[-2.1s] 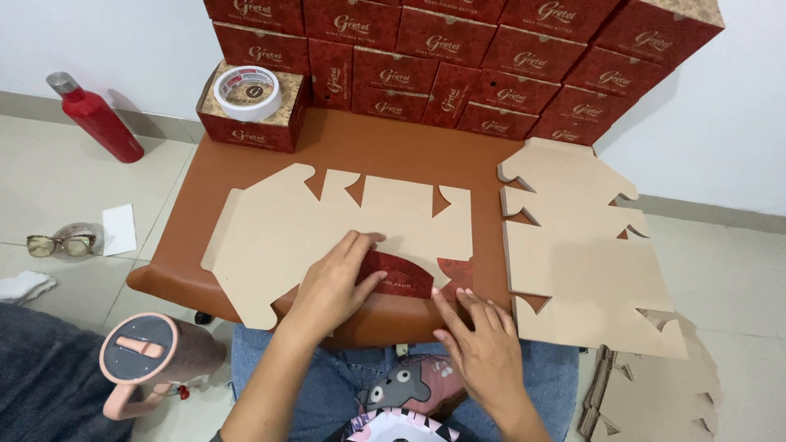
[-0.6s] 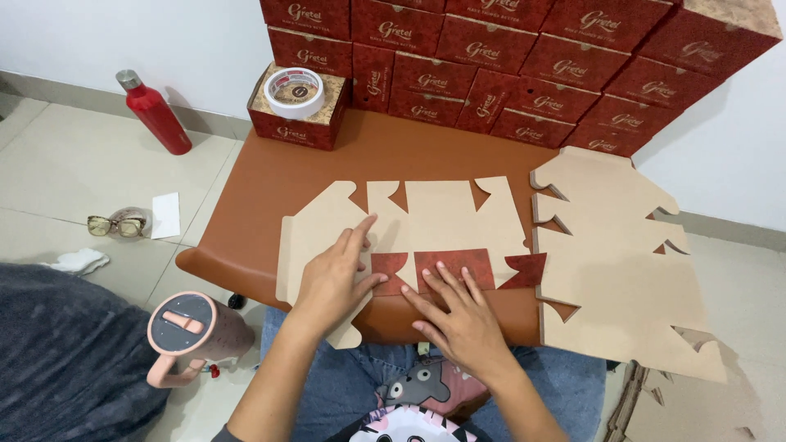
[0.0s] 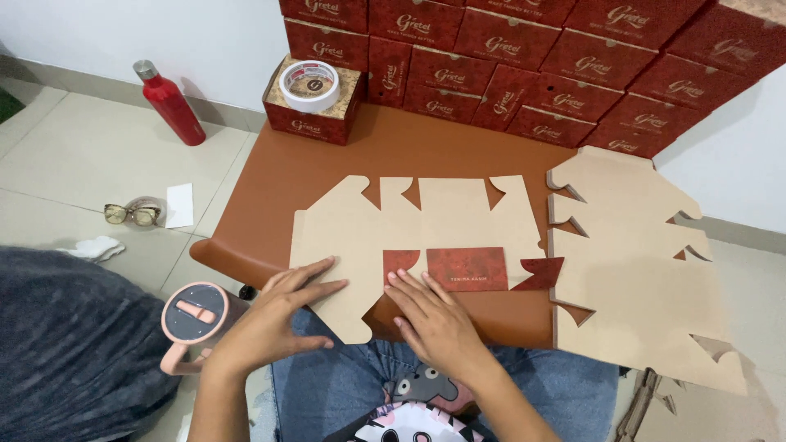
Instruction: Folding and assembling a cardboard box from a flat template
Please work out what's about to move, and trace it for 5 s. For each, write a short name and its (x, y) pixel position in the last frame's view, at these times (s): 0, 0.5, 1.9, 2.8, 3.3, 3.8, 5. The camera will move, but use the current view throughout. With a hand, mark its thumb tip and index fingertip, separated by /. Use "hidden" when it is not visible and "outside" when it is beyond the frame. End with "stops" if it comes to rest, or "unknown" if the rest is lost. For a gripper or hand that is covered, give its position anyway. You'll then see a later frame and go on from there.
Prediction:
red and tan cardboard box (folded from a flat template): (415, 238) (413, 234) (418, 310) (394, 249) (395, 244) (392, 245) (427, 237)
left hand: (325, 358)/(347, 285) (321, 279)/(328, 256) (349, 368)/(390, 300) (433, 303)/(450, 284) (432, 303)/(441, 277) (412, 288)/(419, 275) (369, 264)/(372, 250)
right hand: (397, 319)/(388, 286) (380, 323)/(364, 287) (503, 348)/(517, 330) (485, 277)/(493, 254) (454, 321)/(458, 278) (455, 313)/(448, 288) (444, 310)/(434, 279)

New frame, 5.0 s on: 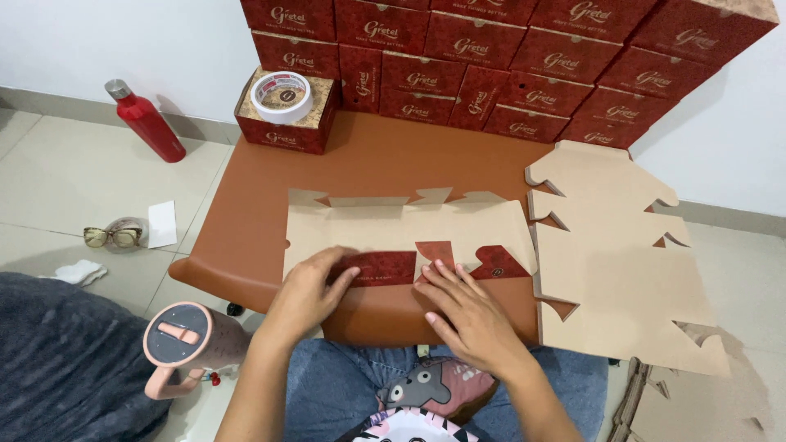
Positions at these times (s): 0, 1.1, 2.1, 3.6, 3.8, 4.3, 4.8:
red and tan cardboard box (folded from a flat template): (408, 242) (403, 239) (379, 247) (395, 257) (391, 256) (371, 267) (379, 254)
left hand: (351, 272)/(354, 258) (293, 298)/(302, 289) (235, 284)/(221, 243) (443, 304)/(435, 304) (441, 301)/(436, 302) (432, 304)/(430, 310) (418, 291)/(423, 282)
right hand: (428, 315)/(418, 283) (353, 315)/(339, 286) (301, 321)/(271, 315) (503, 343)/(499, 322) (498, 338)/(489, 323) (476, 324)/(477, 310) (489, 338)/(481, 328)

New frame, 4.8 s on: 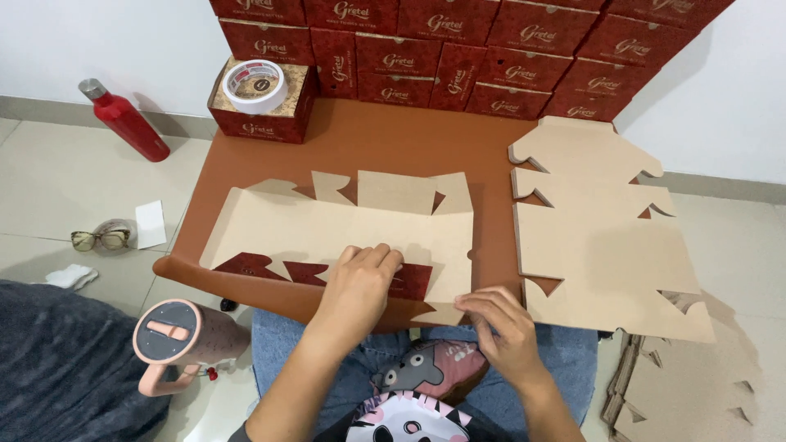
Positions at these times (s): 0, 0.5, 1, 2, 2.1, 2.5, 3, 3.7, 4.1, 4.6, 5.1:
red and tan cardboard box (folded from a flat template): (350, 239) (337, 252) (328, 257) (423, 226) (423, 226) (409, 227) (403, 227) (400, 218) stops
left hand: (390, 273)/(395, 263) (396, 278)/(393, 283) (395, 283)/(394, 289) (357, 282)/(369, 275) (336, 261)/(357, 236) (386, 330)/(392, 317) (370, 320)/(363, 320) (368, 289)/(369, 272) (362, 282)/(363, 269) (367, 285)/(370, 272) (368, 273)/(376, 267)
right hand: (467, 314)/(458, 305) (450, 293)/(450, 285) (439, 301)/(433, 293) (505, 316)/(499, 307) (464, 325)/(458, 317) (448, 292)/(436, 270) (413, 279)/(419, 275) (467, 252)/(460, 230) (455, 252)/(455, 232) (426, 263)/(423, 255) (417, 267)/(412, 267)

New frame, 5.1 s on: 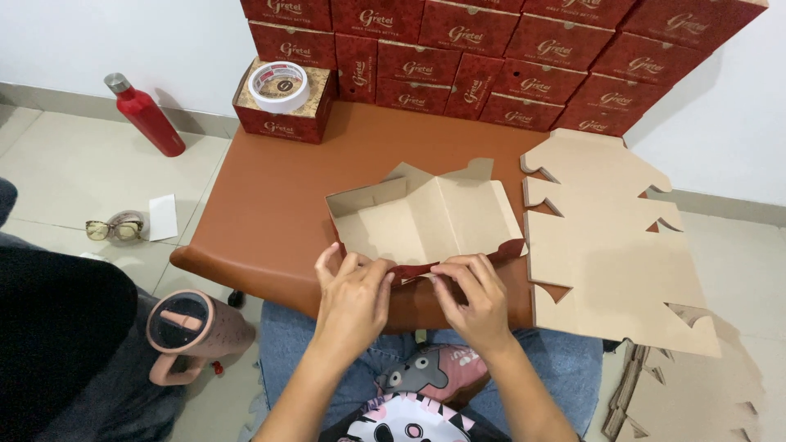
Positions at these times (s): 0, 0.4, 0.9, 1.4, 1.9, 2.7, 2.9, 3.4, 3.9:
red and tan cardboard box (folded from a flat template): (424, 223) (426, 222) (432, 221) (429, 220) (410, 219) (395, 219) stops
left hand: (386, 275)/(394, 269) (386, 277)/(397, 273) (394, 275)/(405, 268) (408, 282)/(413, 258) (429, 310)/(440, 286) (370, 268)/(369, 267) (377, 270)/(375, 268) (384, 272)/(383, 273) (401, 292)/(404, 261)
right hand: (435, 271)/(431, 271) (431, 273)/(424, 279) (438, 259)/(433, 268) (438, 269)/(425, 272) (427, 328)/(429, 271) (420, 295)/(421, 296) (419, 296)/(421, 298) (419, 294)/(422, 298) (411, 300)/(416, 300)

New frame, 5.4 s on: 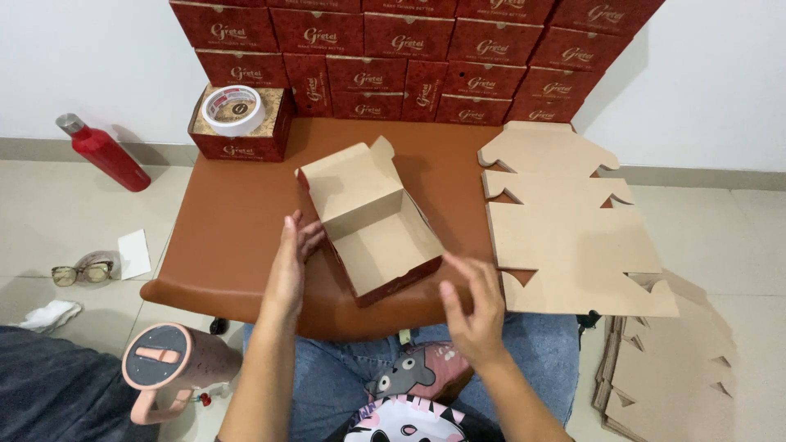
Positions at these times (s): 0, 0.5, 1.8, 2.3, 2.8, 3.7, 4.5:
red and tan cardboard box (folded from a flat template): (368, 223) (378, 204) (388, 246) (387, 246) (385, 243) (385, 242) (432, 223)
left hand: (285, 222)/(302, 212) (303, 168)/(327, 166) (329, 275)/(338, 219) (375, 298)/(362, 245) (367, 280)/(365, 245) (364, 286)/(368, 262) (401, 255)/(403, 223)
right hand: (444, 286)/(447, 257) (447, 159)/(432, 161) (443, 258)/(424, 217) (422, 292)/(421, 244) (419, 274)/(413, 249) (421, 281)/(410, 258) (459, 258)/(453, 233)

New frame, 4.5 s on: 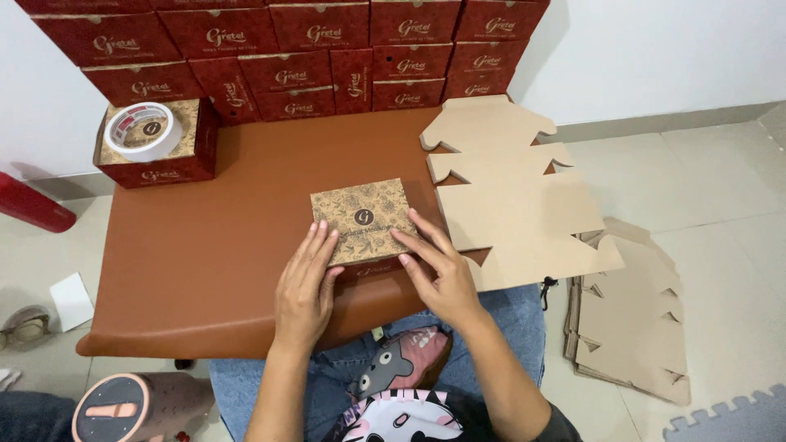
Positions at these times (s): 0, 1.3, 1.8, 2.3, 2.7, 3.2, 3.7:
red and tan cardboard box (folded from a flat template): (365, 228) (365, 214) (527, 26) outside outside outside outside
left hand: (340, 265)/(337, 232) (334, 275)/(318, 241) (468, 88)/(482, 40) outside outside outside outside
right hand: (402, 257)/(391, 233) (403, 255)/(394, 221) (551, 93)/(560, 43) outside outside outside outside

